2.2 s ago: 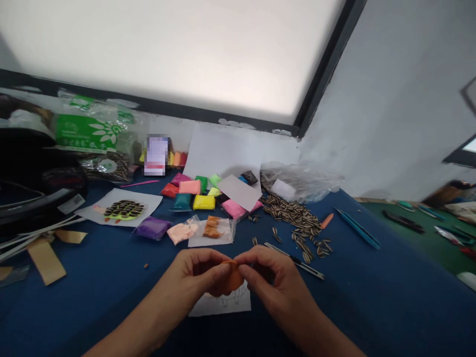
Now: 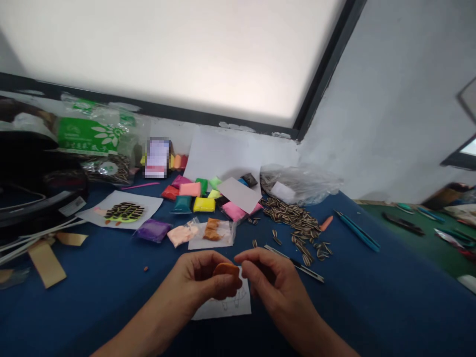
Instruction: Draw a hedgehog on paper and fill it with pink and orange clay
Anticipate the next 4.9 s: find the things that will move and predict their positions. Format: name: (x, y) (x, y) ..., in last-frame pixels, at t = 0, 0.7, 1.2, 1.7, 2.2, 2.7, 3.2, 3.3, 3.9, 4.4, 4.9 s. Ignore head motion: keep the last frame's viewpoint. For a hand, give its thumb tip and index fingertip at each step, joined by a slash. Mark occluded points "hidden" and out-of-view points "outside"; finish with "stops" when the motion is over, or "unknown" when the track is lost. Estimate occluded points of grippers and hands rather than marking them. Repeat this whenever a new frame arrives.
flattened piece of orange clay: (227, 272) (222, 269) (220, 268) (220, 269) (226, 267) (231, 273) (229, 277) (230, 271) (234, 268) (237, 278) (237, 282)
left hand: (246, 275)/(237, 278) (237, 256)/(236, 264) (236, 253)/(232, 256) (237, 252)/(231, 255) (251, 268)/(238, 267) (254, 277)/(242, 279) (253, 282)/(238, 290) (250, 276)/(235, 287) (242, 265)/(237, 271) (244, 273)/(238, 280) (244, 252)/(239, 290)
right hand: (242, 260)/(234, 269) (239, 272)/(224, 246) (234, 277)/(223, 247) (233, 276)/(222, 251) (237, 270)/(239, 277) (239, 266)/(235, 261) (234, 270)/(236, 276) (236, 265)/(238, 275) (238, 258)/(237, 260) (237, 261)/(238, 270) (234, 267)/(237, 278)

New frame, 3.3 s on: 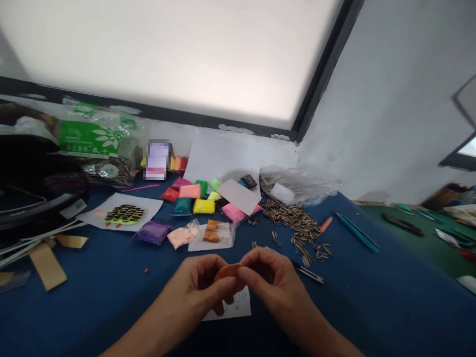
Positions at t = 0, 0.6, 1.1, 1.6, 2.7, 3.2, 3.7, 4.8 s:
flattened piece of orange clay: (230, 273) (233, 270) (237, 279) (236, 283) (241, 281) stops
left hand: (249, 277)/(235, 288) (242, 266)/(237, 273) (243, 274)/(237, 281) (243, 254)/(239, 292) (236, 276)/(245, 274) (248, 279)/(249, 285) (243, 274)/(239, 286) (239, 288)/(238, 280)
right hand: (235, 266)/(238, 276) (238, 260)/(236, 262) (236, 262)/(237, 271) (234, 268)/(236, 279) (236, 261)/(243, 279) (236, 263)/(240, 279) stops

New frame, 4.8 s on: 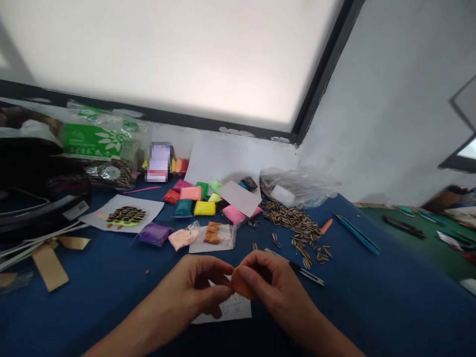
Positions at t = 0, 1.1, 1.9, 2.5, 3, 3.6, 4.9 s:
left hand: (239, 289)/(239, 282) (244, 277)/(241, 278) (246, 277)/(247, 289) (247, 277)/(244, 291) (249, 284)/(241, 286) (247, 280)/(242, 282) (231, 276)/(230, 283)

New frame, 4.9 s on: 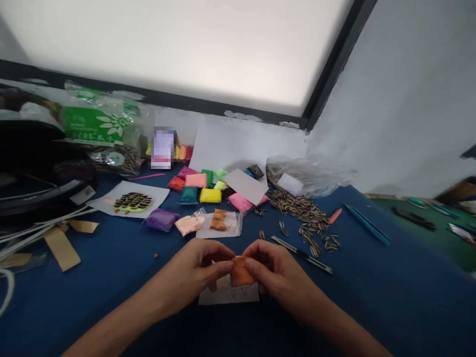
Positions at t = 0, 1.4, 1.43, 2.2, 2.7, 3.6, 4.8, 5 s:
left hand: (240, 262)/(238, 269) (205, 290)/(224, 265) (205, 290)/(224, 265) (205, 289)/(232, 261) (205, 287)/(231, 264) (218, 280)/(237, 262) (211, 283)/(242, 266) (210, 283)/(241, 264)
right hand: (241, 258)/(240, 265) (238, 263)/(239, 270) (238, 263)/(239, 270) (239, 263)/(238, 270) (238, 264)/(232, 270) (252, 277)/(248, 284) (252, 281)/(235, 277) (244, 290)/(227, 275)

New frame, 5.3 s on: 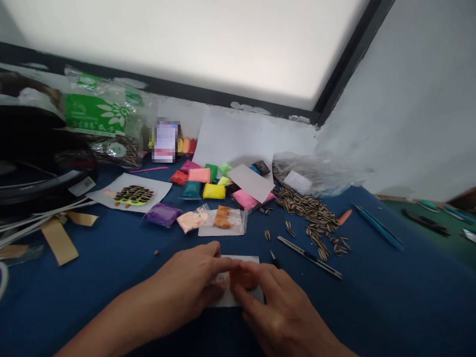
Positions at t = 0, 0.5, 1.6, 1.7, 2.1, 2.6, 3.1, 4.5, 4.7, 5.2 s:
left hand: (216, 284)/(244, 269) (213, 285)/(245, 268) (214, 283)/(246, 262) (213, 284)/(245, 267) (214, 284)/(243, 270) (213, 283)/(242, 265) (214, 281)/(244, 264) (231, 305)/(254, 282) (231, 306)/(254, 283) (236, 309)/(256, 282)
right hand: (248, 294)/(230, 278) (261, 289)/(242, 283) (271, 296)/(246, 284) (281, 292)/(255, 284) (264, 305)/(251, 281) (263, 298)/(246, 288) (273, 298)/(258, 288) (266, 288)/(250, 284) (268, 273)/(250, 269) (251, 264)/(248, 275)

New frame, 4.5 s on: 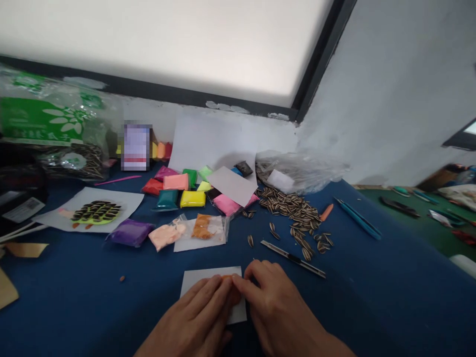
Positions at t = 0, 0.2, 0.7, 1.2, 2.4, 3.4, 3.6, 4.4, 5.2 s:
left hand: (213, 322)/(237, 293) (213, 323)/(237, 294) (218, 326)/(239, 293) (222, 330)/(237, 296) (224, 330)/(236, 291) (230, 331)/(236, 296) (231, 333)/(237, 294) (227, 334)/(237, 296) (231, 339)/(241, 300)
right hand: (249, 298)/(233, 296) (250, 283)/(232, 280) (233, 274)/(231, 286) (237, 278)/(230, 283) (239, 280)/(239, 292) (245, 289)/(238, 304) (245, 289)/(235, 300) (253, 301)/(236, 297) (249, 317)/(237, 311)

